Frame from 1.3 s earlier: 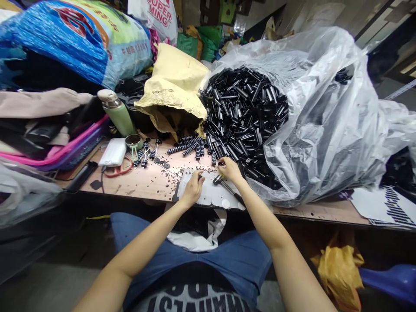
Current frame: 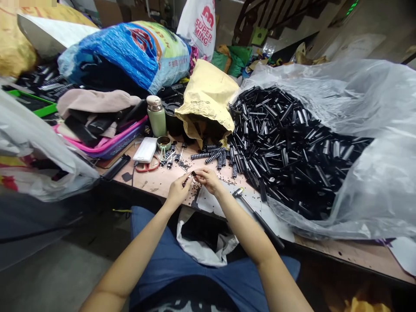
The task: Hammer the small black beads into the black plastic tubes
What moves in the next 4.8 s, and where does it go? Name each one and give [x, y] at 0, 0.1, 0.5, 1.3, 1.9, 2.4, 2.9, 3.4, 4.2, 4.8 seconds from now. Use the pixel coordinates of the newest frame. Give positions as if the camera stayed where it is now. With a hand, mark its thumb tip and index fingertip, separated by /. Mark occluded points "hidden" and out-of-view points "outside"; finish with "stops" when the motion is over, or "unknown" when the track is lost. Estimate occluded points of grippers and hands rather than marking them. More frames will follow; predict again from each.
small hammer with black handle: [257, 218] [257, 218] [257, 218] [257, 218] [257, 218] [257, 218] [257, 218] [257, 218] [259, 219] [247, 215]
ribbed stack of black beads: [192, 175] [194, 177] [216, 183] [225, 189] [225, 194] [225, 197] [222, 202] [223, 195] [219, 198] hidden
glossy black plastic tube: hidden hidden hidden hidden [238, 187] [234, 201] [226, 200] [226, 199] [221, 198] hidden
left hand: [192, 178]/[193, 173] [195, 180]/[197, 174] [218, 185]/[218, 178] [235, 194]/[230, 195] unknown
right hand: [194, 170]/[194, 174] [198, 172]/[197, 175] [232, 184]/[229, 181] [232, 206]/[242, 180] [244, 195]/[244, 190] [224, 221]/[239, 181] [218, 219]/[230, 184] [216, 205]/[226, 184] [253, 220]/[250, 227] [237, 214]/[236, 220]

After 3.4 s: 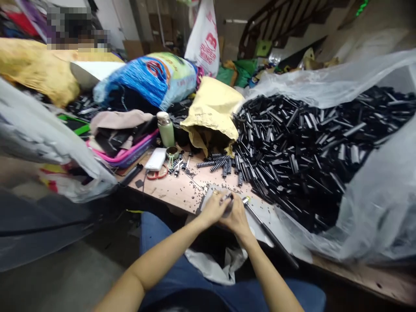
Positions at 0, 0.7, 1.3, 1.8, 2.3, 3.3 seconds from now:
small hammer with black handle: [268, 231] [252, 225] [239, 218] [258, 206] [258, 206] hidden
ribbed stack of black beads: hidden hidden hidden hidden [221, 181] [227, 174]
glossy black plastic tube: hidden hidden hidden hidden [234, 179] [231, 192]
left hand: [229, 200]/[230, 195] [226, 212]/[234, 208] [230, 216]/[234, 210] [228, 167]/[227, 163] [232, 172]/[229, 177] [234, 181]/[231, 183]
right hand: [219, 212]/[229, 191] [257, 230]/[255, 238] [239, 223]/[239, 230] [249, 187]/[251, 187] [245, 179]/[240, 175] [226, 201]/[231, 173]

